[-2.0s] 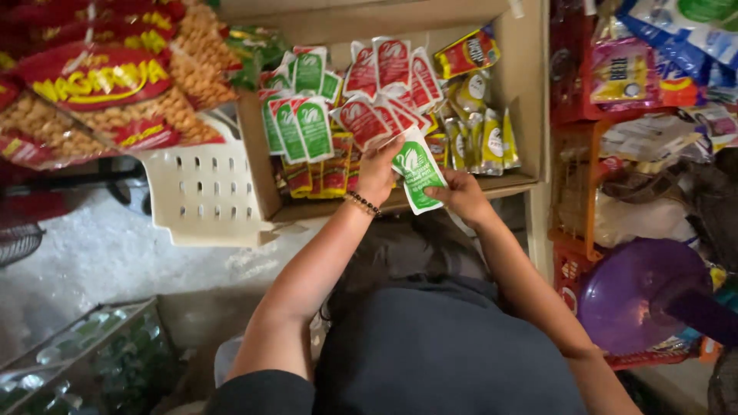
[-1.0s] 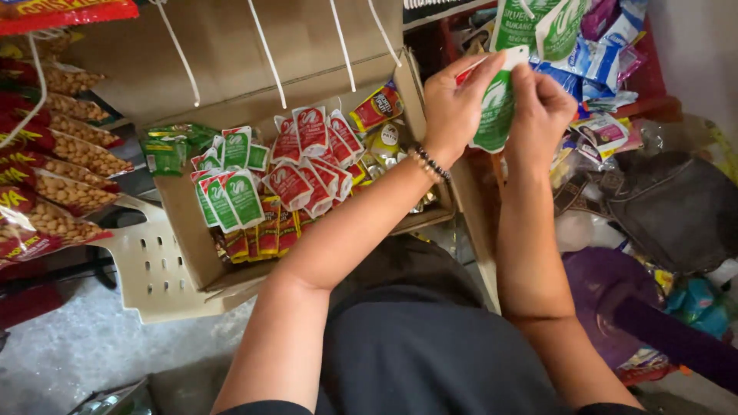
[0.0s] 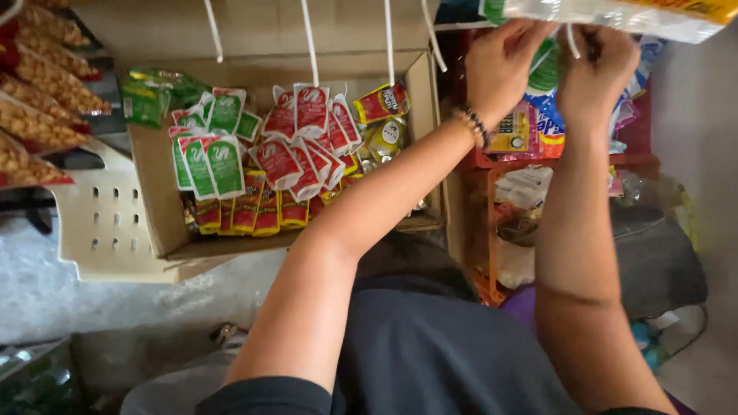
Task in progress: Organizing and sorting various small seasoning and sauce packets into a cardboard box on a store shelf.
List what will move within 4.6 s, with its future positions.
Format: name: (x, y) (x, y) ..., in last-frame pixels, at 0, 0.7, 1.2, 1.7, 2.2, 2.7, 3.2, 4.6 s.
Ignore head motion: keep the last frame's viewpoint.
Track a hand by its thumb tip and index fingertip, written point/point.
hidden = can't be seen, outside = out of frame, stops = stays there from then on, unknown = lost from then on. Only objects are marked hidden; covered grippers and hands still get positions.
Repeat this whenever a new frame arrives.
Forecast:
green and white vinegar sachet: (544, 63) outside outside (529, 10) stops
green and white vinegar sachet: (226, 167) (226, 167) (226, 167) (226, 167) (226, 167) (226, 167) (226, 167) (279, 224)
left hand: (548, 26)/(543, 25) outside (528, 5)/(508, 0) (434, 154)/(430, 154) (334, 204)/(334, 204) (297, 199)/(293, 197) (294, 186)/(297, 194) (306, 203)/(316, 202)
right hand: (576, 35)/(575, 39) outside outside (435, 121)/(431, 112) (332, 199)/(326, 185) (316, 222)/(305, 206) (312, 224)/(308, 204) (318, 238)/(318, 231)

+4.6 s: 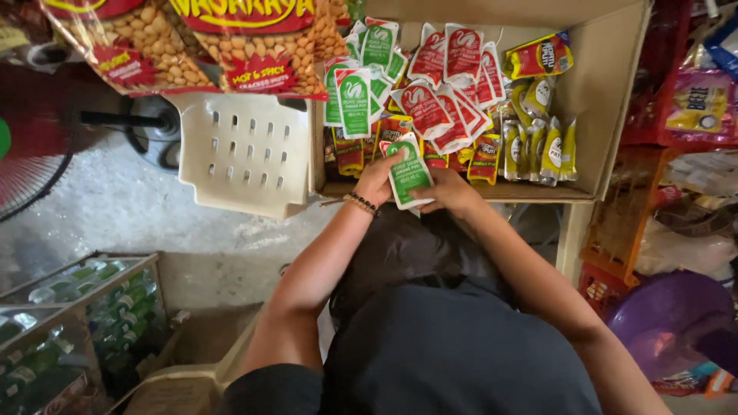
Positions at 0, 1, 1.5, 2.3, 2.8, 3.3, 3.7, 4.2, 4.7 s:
green and white vinegar sachet: (408, 173) (656, 207) outside outside outside outside outside outside outside
left hand: (402, 152)/(411, 153) (611, 159)/(610, 151) outside outside outside outside outside (521, 158)/(517, 150) (411, 166)/(409, 162)
right hand: (413, 192)/(410, 184) (594, 199)/(579, 179) outside outside outside outside (721, 5)/outside (552, 89)/(553, 100) (433, 143)/(435, 137)

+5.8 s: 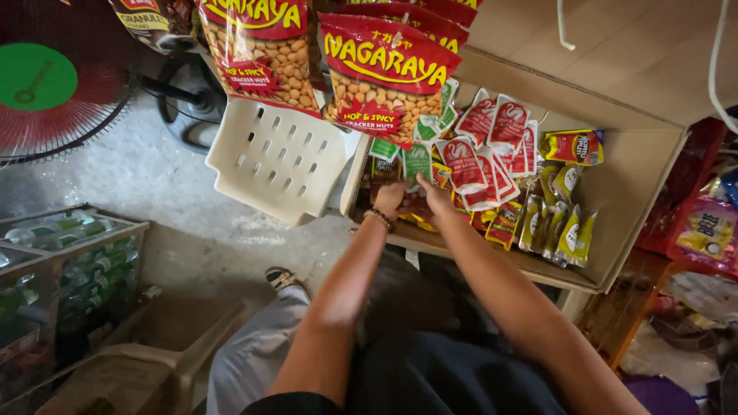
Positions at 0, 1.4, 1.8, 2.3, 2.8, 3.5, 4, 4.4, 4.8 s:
green and white vinegar sachet: (417, 164) (516, 220) (611, 271) outside outside outside outside outside outside
left hand: (408, 179)/(409, 190) (501, 187)/(497, 184) (596, 240)/(592, 235) outside outside outside outside outside (710, 270)/(719, 258)
right hand: (419, 174)/(412, 186) (487, 231)/(484, 229) (535, 253)/(531, 239) (683, 298)/(684, 265) outside outside outside (725, 150)/(720, 146) (635, 184)/(621, 181)

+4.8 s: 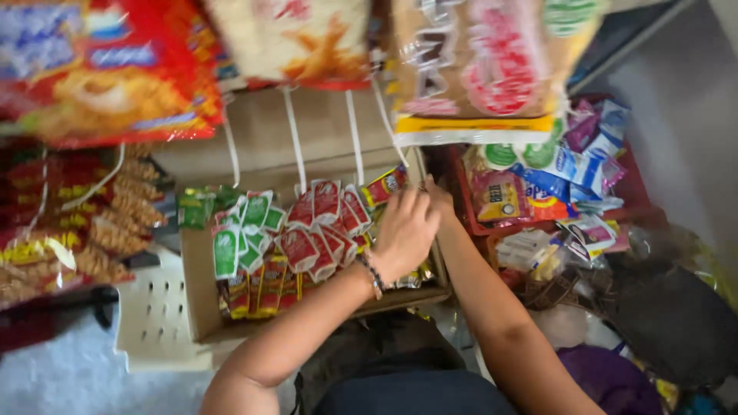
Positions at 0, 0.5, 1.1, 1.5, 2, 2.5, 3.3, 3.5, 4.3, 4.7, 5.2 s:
green and white vinegar sachet: (454, 119) (444, 144) (444, 144) (444, 144) (444, 144) (444, 144) (444, 144) (444, 144) hidden hidden hidden
green and white vinegar sachet: (226, 251) (226, 251) (226, 251) (226, 251) (251, 283) (264, 328) (366, 298) (399, 293) (488, 217) (494, 209) (498, 208)
left hand: (429, 223)/(429, 212) (360, 305)/(353, 300) (298, 330)/(296, 325) (287, 330)/(288, 328) (272, 304)/(285, 308) (269, 298)/(275, 296) (365, 269)/(369, 261) (403, 254)/(403, 250) (493, 163)/(493, 162) (501, 158)/(503, 150) (504, 159)/(504, 147)
right hand: (427, 176)/(417, 181) (365, 226)/(366, 234) (291, 294)/(296, 292) (268, 273)/(273, 280) (276, 278)/(278, 277) (299, 326)/(299, 326) (388, 301)/(385, 298) (414, 297)/(410, 293) (508, 229)/(494, 222) (509, 221)/(493, 215) (503, 214)/(492, 210)

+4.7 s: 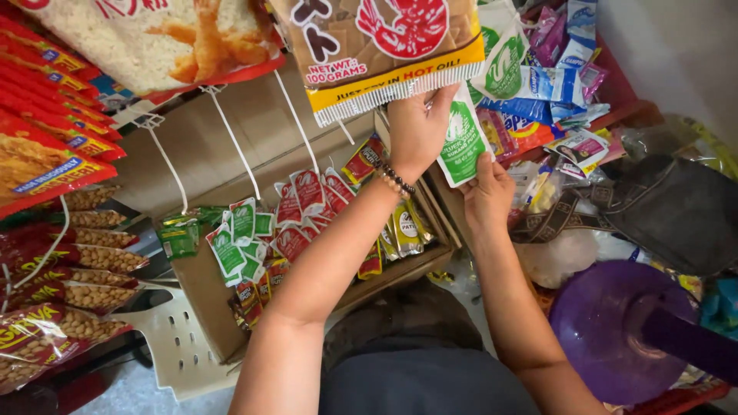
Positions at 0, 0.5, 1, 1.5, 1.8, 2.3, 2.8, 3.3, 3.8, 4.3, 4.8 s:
green and white vinegar sachet: (460, 138) (465, 136) (436, 101) (435, 106) (434, 109) stops
green and white vinegar sachet: (227, 252) (227, 252) (227, 252) (227, 252) (227, 252) (227, 252) (227, 252) (227, 252) (227, 252) (299, 294) (309, 336)
left hand: (456, 84)/(457, 76) (458, 83)/(456, 71) (409, 84)/(401, 89) (395, 88)/(391, 90) (397, 87)/(394, 88) (412, 212)/(410, 201) (362, 298)/(360, 297) (342, 328)/(341, 325) (334, 333)/(331, 322) (316, 311)/(326, 310) (294, 323)/(298, 313)
right hand: (488, 153)/(472, 152) (482, 148)/(470, 148) (445, 110)/(435, 108) (427, 82)/(407, 66) (424, 97)/(424, 95) (420, 152)/(406, 155) (369, 211)/(368, 214) (328, 292)/(329, 290) (323, 269)/(324, 270) (326, 280)/(331, 282) (353, 323)/(359, 321)

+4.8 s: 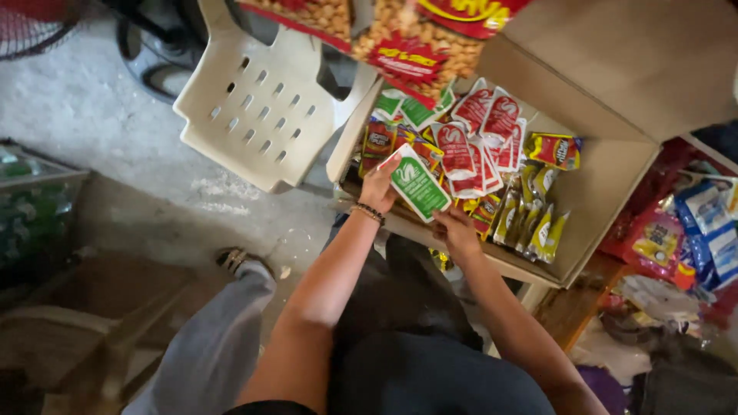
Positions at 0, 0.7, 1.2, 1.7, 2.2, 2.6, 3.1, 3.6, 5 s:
green and white vinegar sachet: (417, 184) (504, 211) (624, 261) outside outside outside outside outside hidden
left hand: (398, 157)/(404, 153) (500, 181)/(502, 180) (649, 240)/(643, 233) outside outside outside outside outside (458, 219)/(456, 208)
right hand: (435, 212)/(439, 216) (495, 226)/(493, 237) (587, 266)/(581, 248) (683, 280)/(679, 276) (733, 269)/(734, 262) (732, 238)/(724, 230) outside (712, 177)/(700, 167) (480, 191)/(478, 187)

